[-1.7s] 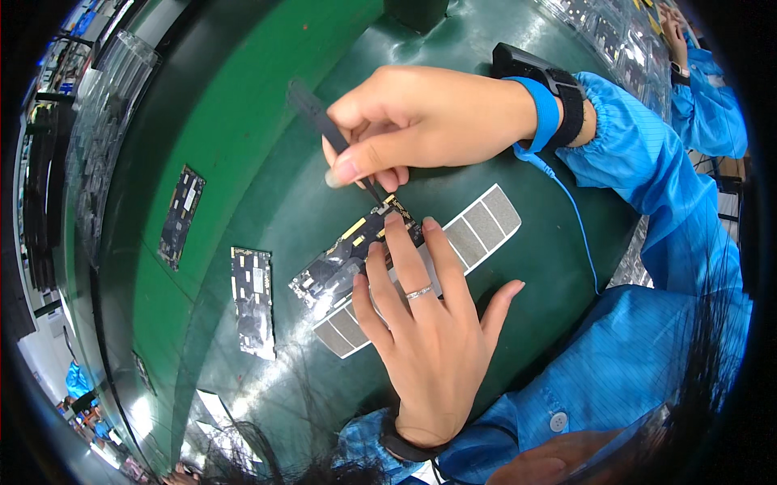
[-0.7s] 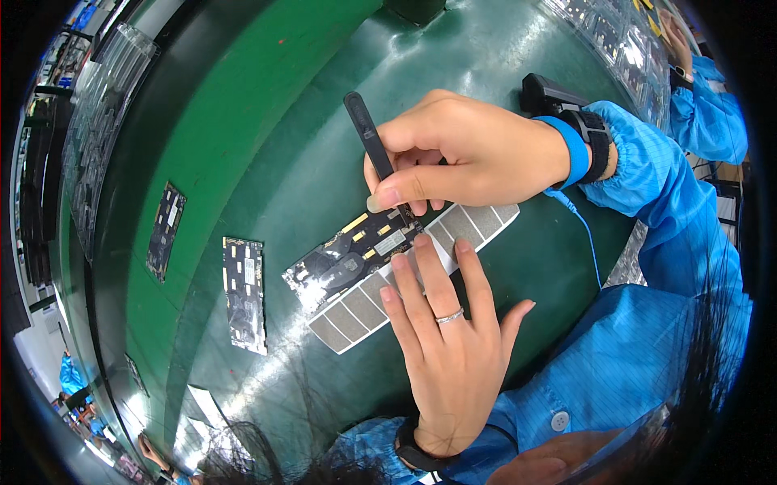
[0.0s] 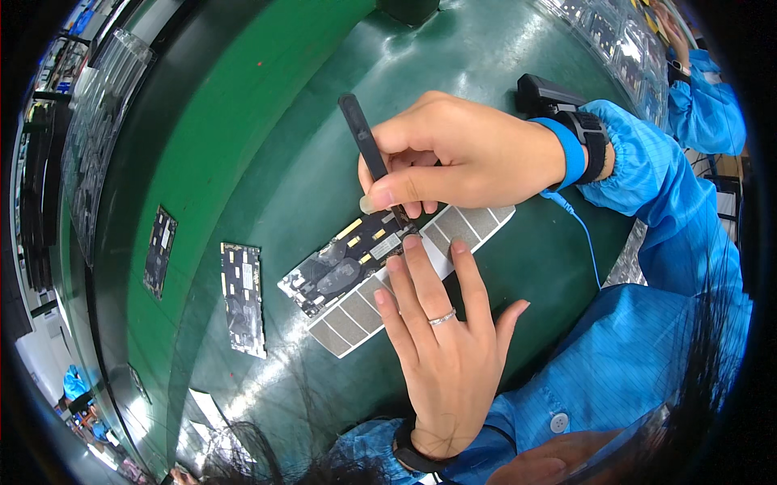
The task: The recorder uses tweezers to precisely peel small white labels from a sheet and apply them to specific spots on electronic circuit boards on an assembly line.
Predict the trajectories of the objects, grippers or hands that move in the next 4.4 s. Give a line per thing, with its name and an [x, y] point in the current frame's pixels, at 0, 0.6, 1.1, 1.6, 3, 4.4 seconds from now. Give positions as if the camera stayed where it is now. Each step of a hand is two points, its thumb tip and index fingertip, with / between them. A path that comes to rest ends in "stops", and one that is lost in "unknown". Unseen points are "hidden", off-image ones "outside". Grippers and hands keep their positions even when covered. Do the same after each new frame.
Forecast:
black tweezers: [371, 156] [371, 158] [368, 160] [425, 152] [421, 155] [360, 144]
white sheet of gray labels: [413, 275] [413, 275] [413, 275] [405, 269] [397, 272] [397, 278]
left hand: [516, 304]/[455, 247] [513, 303]/[455, 251] [509, 298]/[443, 247] [526, 314]/[476, 259] [514, 305]/[463, 249] [416, 301]/[348, 263]
right hand: [375, 209]/[387, 199] [368, 211]/[383, 204] [372, 206]/[383, 200] [427, 204]/[417, 191] [422, 202]/[414, 190] [345, 199]/[332, 193]

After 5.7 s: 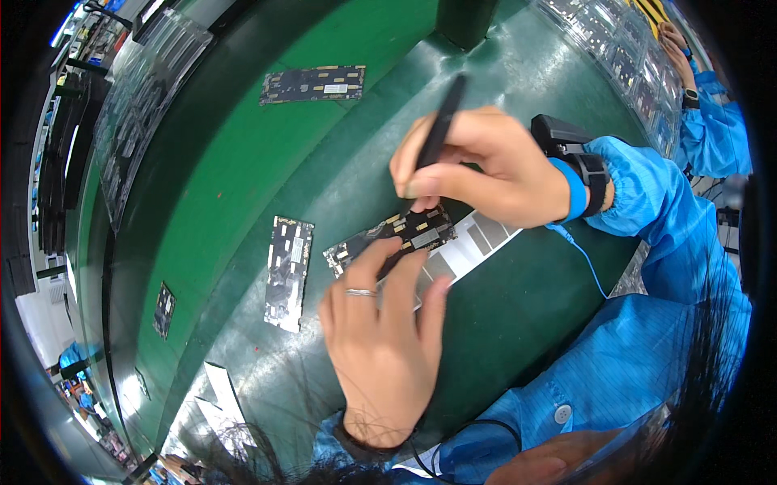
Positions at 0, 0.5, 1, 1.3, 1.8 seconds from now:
black tweezers: [433, 143] [396, 161] [394, 168] [437, 101] [434, 109]
black circuit board: [390, 241] [387, 245] [385, 250] [396, 234] [224, 212]
left hand: [433, 283]/[414, 259] [464, 299]/[426, 254] [461, 309]/[428, 257] [467, 276]/[413, 221] [231, 226]/[193, 200]
right hand: [412, 190]/[405, 186] [386, 199]/[389, 196] [384, 205]/[389, 202] [423, 107]/[410, 115] [420, 130]/[405, 132]

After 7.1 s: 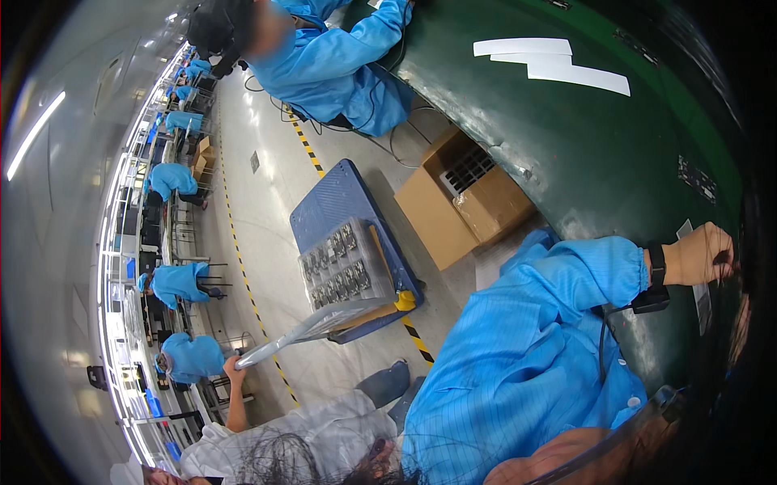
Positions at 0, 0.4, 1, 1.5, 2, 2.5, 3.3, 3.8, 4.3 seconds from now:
black circuit board: [697, 179] [697, 179] [697, 179] [697, 179] [697, 179] [697, 179] [697, 179] [697, 185] [699, 210]
left hand: [723, 274]/[721, 267] [723, 263]/[721, 256] [714, 274]/[714, 266] [712, 281]/[711, 272] [711, 280]/[710, 272] [709, 278]/[709, 271] [683, 278]/[701, 264] [686, 251]/[702, 213] [680, 274]/[699, 237]

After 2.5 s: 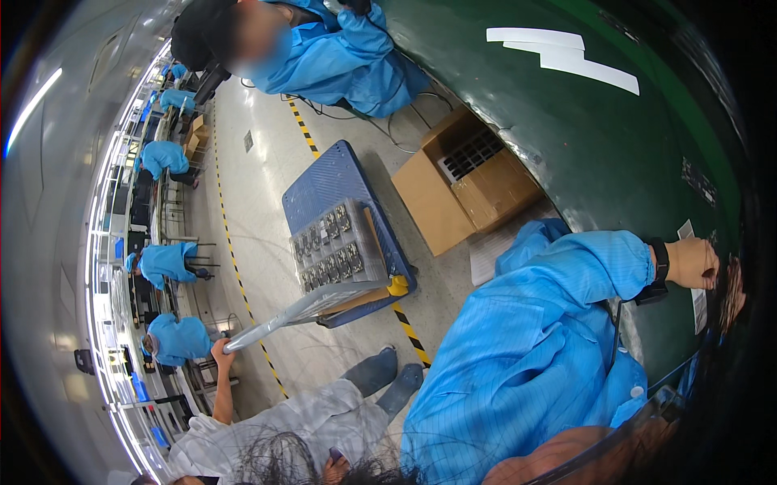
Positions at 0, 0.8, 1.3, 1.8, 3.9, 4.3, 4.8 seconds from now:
black tweezers: hidden [728, 275] [724, 288] [726, 280] [719, 233] [721, 243] [706, 305]
white sheet of gray labels: [699, 281] [699, 281] [699, 281] [699, 281] [699, 281] [699, 281] [675, 287]
black circuit board: [698, 182] [698, 182] [701, 197] [701, 222] [694, 228] stops
left hand: [705, 289]/[705, 283] [681, 285]/[699, 273] [686, 259]/[703, 225] [678, 281]/[699, 248] [672, 302]/[696, 265] [679, 308]/[698, 262] [642, 348]/[673, 319]
right hand: [738, 277]/[739, 259] [725, 270]/[723, 268] [722, 282]/[720, 280] [724, 277]/[722, 274] [713, 236]/[710, 238] [717, 243]/[714, 242] [699, 304]/[700, 301]

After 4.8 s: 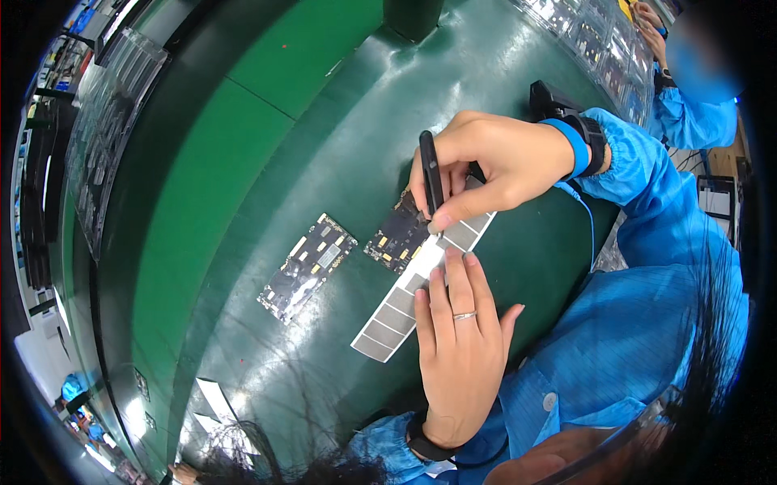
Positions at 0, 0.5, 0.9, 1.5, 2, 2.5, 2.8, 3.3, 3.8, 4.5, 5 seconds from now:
black tweezers: [432, 179] [433, 182] [377, 139] [286, 188] [292, 196] [447, 173] [443, 185] [355, 158] [337, 172] [343, 170] [337, 177]
white sheet of gray labels: [419, 276] [421, 276] [429, 268] [440, 277] [440, 277] [422, 273] [420, 274] [426, 274] [402, 280] stops
left hand: [515, 309]/[469, 260] [513, 305]/[467, 261] [512, 304]/[477, 261] [426, 291]/[342, 264] [444, 285]/[347, 260] [510, 305]/[462, 259] [510, 303]/[459, 259] [515, 306]/[463, 262] [446, 295]/[374, 261] [449, 291]/[379, 260] [448, 285]/[370, 247]
right hand: [441, 226]/[429, 203] [441, 232]/[432, 209] [381, 199]/[369, 178] [292, 237]/[291, 217] [301, 243]/[306, 225] [449, 220]/[435, 197] [448, 231]/[434, 207] [354, 210]/[351, 190] [338, 222]/[339, 203] [342, 217]/[342, 202] [346, 224]/[343, 209]

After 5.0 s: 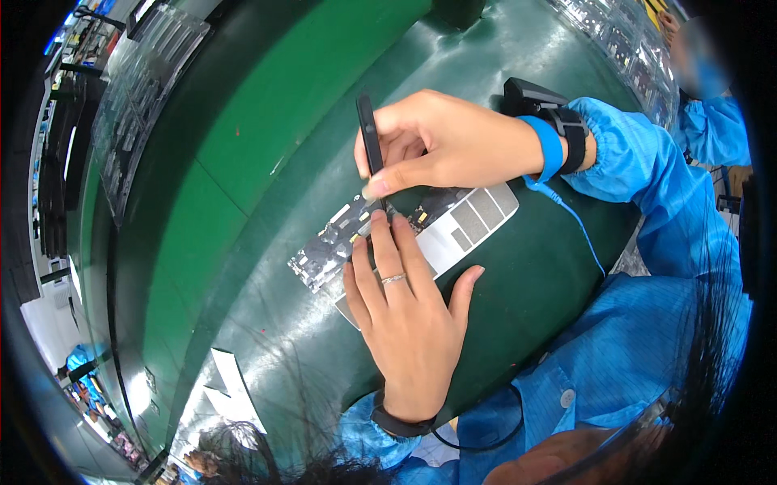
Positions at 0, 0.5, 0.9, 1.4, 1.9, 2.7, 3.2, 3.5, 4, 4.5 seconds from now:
black tweezers: [373, 150] [460, 84] [496, 97] [454, 126] [456, 176] [469, 164] [371, 122] [376, 124] [382, 120] [394, 116]
white sheet of gray labels: [430, 253] [430, 253] [430, 253] [425, 266] [433, 263] [433, 254] [415, 241] stops
black circuit board: [344, 244] [335, 233] [241, 140] [204, 187] stops
black circuit board: [444, 200] [444, 200] [444, 200] [436, 204] [383, 220] [383, 220] [375, 224] [379, 213] [380, 203] [380, 195]
left hand: [470, 267]/[399, 221] [454, 271]/[388, 218] [326, 153]/[267, 125] [522, 313]/[494, 257] [530, 310]/[502, 260] [530, 299]/[501, 253] [493, 247]/[433, 204] [493, 254]/[435, 206] unknown
right hand: [378, 195]/[375, 182] [455, 94]/[432, 92] [490, 100]/[469, 105] [451, 151]/[438, 132] [452, 214]/[442, 203] [462, 195]/[455, 183] [370, 153]/[372, 146] [375, 156]/[382, 149] [379, 153]/[390, 147] [395, 151]/[400, 139]

